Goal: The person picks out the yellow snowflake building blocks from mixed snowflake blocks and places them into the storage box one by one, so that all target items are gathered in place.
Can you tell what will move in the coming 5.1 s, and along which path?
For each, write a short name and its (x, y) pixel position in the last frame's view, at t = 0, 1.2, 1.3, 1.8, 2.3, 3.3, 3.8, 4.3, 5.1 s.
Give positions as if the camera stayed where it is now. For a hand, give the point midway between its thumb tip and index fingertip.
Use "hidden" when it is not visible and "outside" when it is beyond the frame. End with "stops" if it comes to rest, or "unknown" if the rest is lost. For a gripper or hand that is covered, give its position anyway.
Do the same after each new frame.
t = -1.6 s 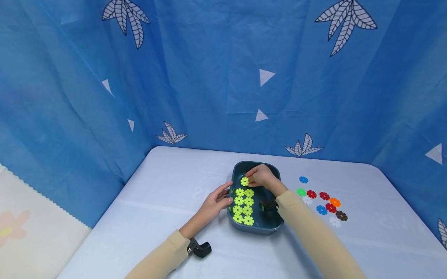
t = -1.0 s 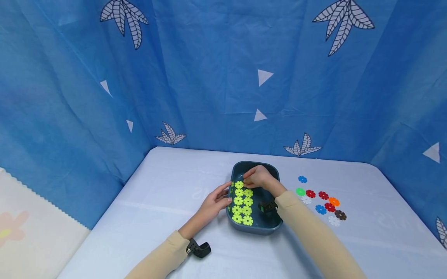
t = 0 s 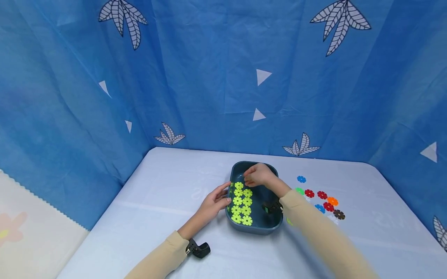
yellow snowflake block: (290, 221) (290, 221) (290, 221) (290, 221) (291, 218) (293, 219) (293, 217) (298, 213) (298, 207)
right hand: (244, 178) (297, 202) (296, 207) (293, 218) (290, 222) (295, 224) (294, 219) (296, 213) (297, 207)

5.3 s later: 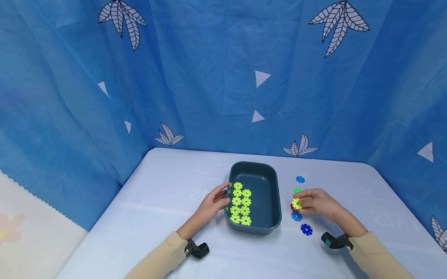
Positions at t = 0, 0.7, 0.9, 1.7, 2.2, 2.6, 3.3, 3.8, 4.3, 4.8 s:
yellow snowflake block: (296, 204) (290, 193) (284, 188) (257, 171) (248, 176) (248, 181) (247, 185) stops
right hand: (296, 202) (291, 190) (287, 185) (259, 169) (249, 174) (249, 179) (248, 180) (247, 179) (246, 184) (248, 186)

